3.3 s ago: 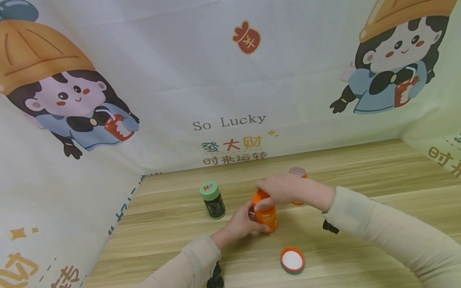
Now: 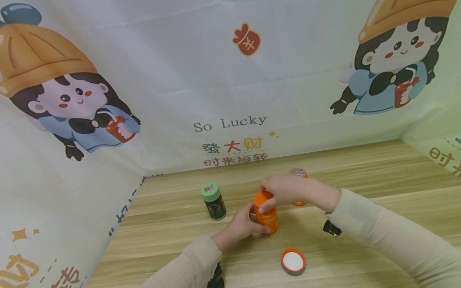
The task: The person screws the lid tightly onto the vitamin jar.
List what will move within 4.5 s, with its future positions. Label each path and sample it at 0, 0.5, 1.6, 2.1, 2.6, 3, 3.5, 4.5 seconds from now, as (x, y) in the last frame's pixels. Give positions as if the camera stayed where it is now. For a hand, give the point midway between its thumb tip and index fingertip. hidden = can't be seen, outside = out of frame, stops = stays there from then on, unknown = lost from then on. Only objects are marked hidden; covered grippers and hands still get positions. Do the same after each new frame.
slim orange vitamin jar: (267, 220) (267, 220) (268, 220) (268, 220) (266, 217) (260, 204) (257, 197) (255, 195)
orange lid: (264, 199) (264, 200) (264, 199) (264, 199) (262, 198) (257, 187) (254, 180) (253, 179)
left hand: (260, 212) (260, 211) (260, 212) (260, 212) (259, 211) (253, 199) (250, 192) (241, 192)
right hand: (254, 198) (256, 199) (253, 198) (254, 198) (257, 186) (280, 168) (293, 176) (288, 180)

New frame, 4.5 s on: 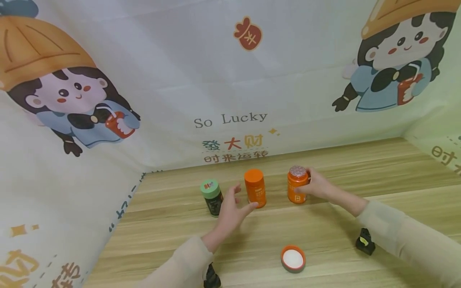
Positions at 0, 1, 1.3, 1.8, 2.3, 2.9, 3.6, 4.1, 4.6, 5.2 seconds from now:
orange vitamin B jar with foil seal: (297, 186) (269, 223) (269, 224) (268, 224) (268, 223) (268, 224) stops
gray lid with orange and white inside: (293, 259) (293, 259) (293, 259) (293, 259) (293, 259) (291, 257) (292, 215) (285, 198) (283, 200) (270, 208)
left hand: (241, 189) (255, 213) (257, 213) (260, 213) (262, 215) stops
right hand: (288, 177) (261, 213) (261, 213) (283, 238) (280, 248) (281, 248) (280, 211) (272, 196) (270, 196) (257, 207)

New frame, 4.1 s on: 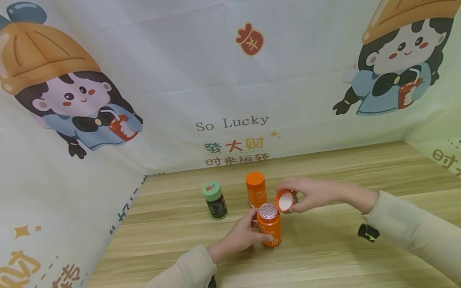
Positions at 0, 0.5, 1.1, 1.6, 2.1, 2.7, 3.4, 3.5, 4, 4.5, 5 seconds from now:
gray lid with orange and white inside: (286, 201) (284, 203) (271, 211) stops
right hand: (274, 198) (271, 198) (259, 209) (254, 213) (253, 210) (248, 205) (262, 208) (262, 209) (260, 208) (259, 204) (260, 201)

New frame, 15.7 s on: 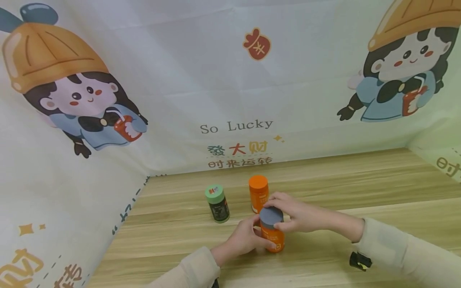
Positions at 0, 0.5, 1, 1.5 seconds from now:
orange vitamin B jar with foil seal: (273, 235) (273, 234) (295, 217) (305, 199)
gray lid with orange and white inside: (271, 217) (272, 216) (296, 197) (305, 182)
left hand: (265, 224) (265, 226) (253, 223) (244, 223)
right hand: (260, 212) (261, 211) (281, 194) (291, 180)

